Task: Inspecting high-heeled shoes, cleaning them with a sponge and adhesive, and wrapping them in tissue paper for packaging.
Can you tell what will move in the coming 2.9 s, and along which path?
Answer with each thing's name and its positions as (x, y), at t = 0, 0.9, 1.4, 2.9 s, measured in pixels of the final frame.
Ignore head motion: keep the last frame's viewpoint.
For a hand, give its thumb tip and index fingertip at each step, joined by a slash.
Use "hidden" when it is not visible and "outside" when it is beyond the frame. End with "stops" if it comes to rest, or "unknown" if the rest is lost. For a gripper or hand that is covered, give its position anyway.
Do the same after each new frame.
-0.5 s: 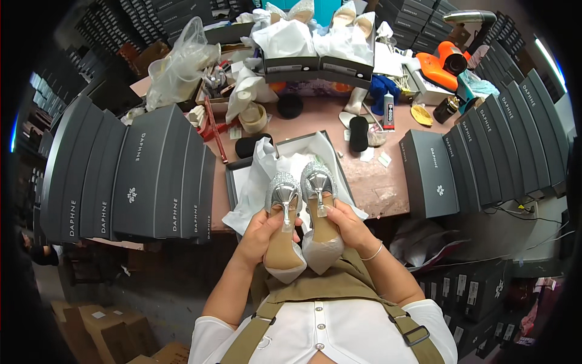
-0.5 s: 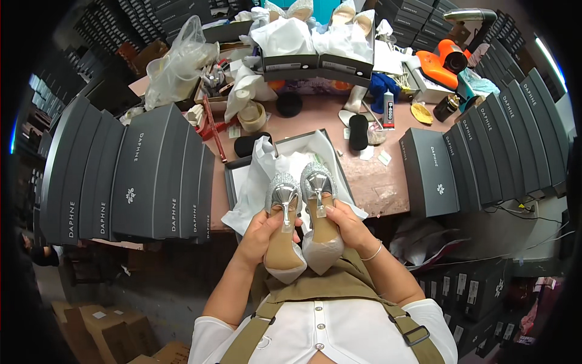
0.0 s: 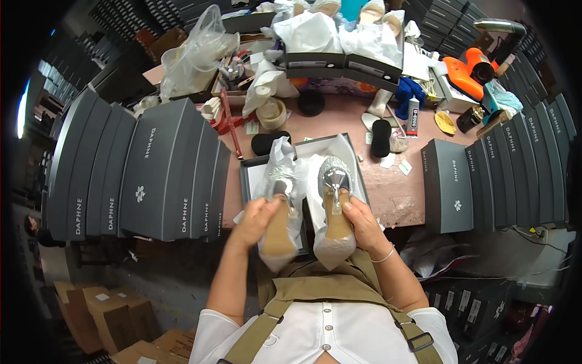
silver glitter high-heeled shoe: (335, 214) (311, 214) (295, 241) (406, 217)
black oval sponge: (381, 138) (350, 142) (328, 205) (377, 139)
left hand: (277, 204)/(281, 210) (322, 214)/(328, 209) (310, 240)/(313, 230) (327, 214)/(330, 206)
right hand: (343, 202)/(330, 209) (365, 164)/(357, 143) (338, 219)/(320, 207) (412, 262)/(394, 232)

